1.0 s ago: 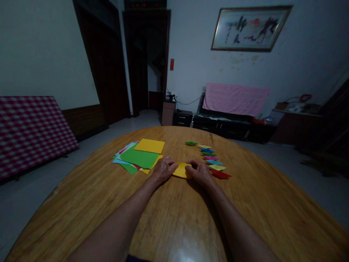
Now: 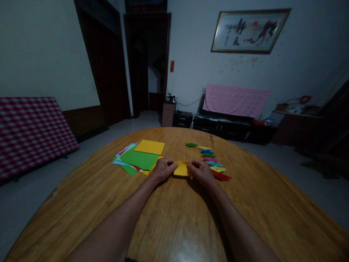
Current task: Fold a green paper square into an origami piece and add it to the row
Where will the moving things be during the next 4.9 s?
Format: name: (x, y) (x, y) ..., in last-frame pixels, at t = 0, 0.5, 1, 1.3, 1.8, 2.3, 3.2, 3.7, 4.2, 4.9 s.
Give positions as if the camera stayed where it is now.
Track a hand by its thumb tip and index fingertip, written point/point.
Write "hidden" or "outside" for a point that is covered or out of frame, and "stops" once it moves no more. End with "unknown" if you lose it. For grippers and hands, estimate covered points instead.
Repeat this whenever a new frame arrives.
yellow folded paper: (182, 169) (181, 172) (180, 175) (180, 176) (178, 177) (176, 177) (175, 176) (175, 176) (174, 176) (180, 179)
left hand: (177, 164)/(176, 169) (178, 165)/(179, 168) (175, 168)/(177, 170) (175, 168)/(177, 171) (174, 168)/(176, 170) (170, 174)/(174, 174) (167, 179)/(172, 181) (166, 177)/(173, 181) (168, 166)/(174, 165) (176, 178)/(177, 175)
right hand: (188, 165)/(188, 168) (187, 165)/(188, 170) (186, 170)/(186, 174) (187, 169)/(183, 167) (183, 172)/(178, 172) (180, 173)/(175, 171) (178, 176)/(176, 171) (177, 176)/(176, 170) (177, 177)/(176, 170) (186, 175)/(180, 174)

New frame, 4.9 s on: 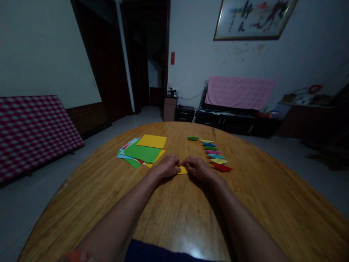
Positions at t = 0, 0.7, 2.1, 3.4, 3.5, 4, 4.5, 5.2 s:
yellow folded paper: (183, 170) (183, 170) (179, 169) (181, 169) (182, 169) (180, 168) (182, 165) (188, 155)
left hand: (179, 169)/(179, 167) (180, 171)/(183, 167) (175, 172)/(180, 169) (170, 171)/(180, 170) (170, 172)/(179, 171) (173, 172)/(179, 163) (174, 162)/(175, 163) (183, 159)/(181, 163)
right hand: (188, 167)/(182, 166) (188, 168)/(182, 165) (182, 170)/(181, 164) (194, 172)/(183, 161) (193, 170)/(186, 159) (183, 172)/(184, 163) (185, 169)/(187, 158) (192, 151)/(190, 154)

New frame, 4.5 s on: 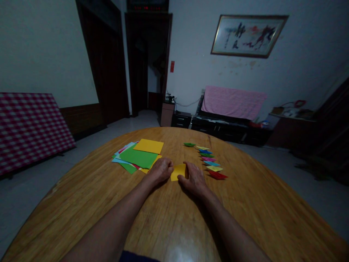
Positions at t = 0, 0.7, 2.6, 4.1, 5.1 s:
yellow folded paper: (178, 172) (184, 162) (180, 173) (183, 174) (184, 176)
left hand: (170, 168)/(171, 170) (179, 166)/(178, 169) unknown
right hand: (180, 175)/(183, 164) (189, 158)/(186, 160) (185, 164)/(184, 165) stops

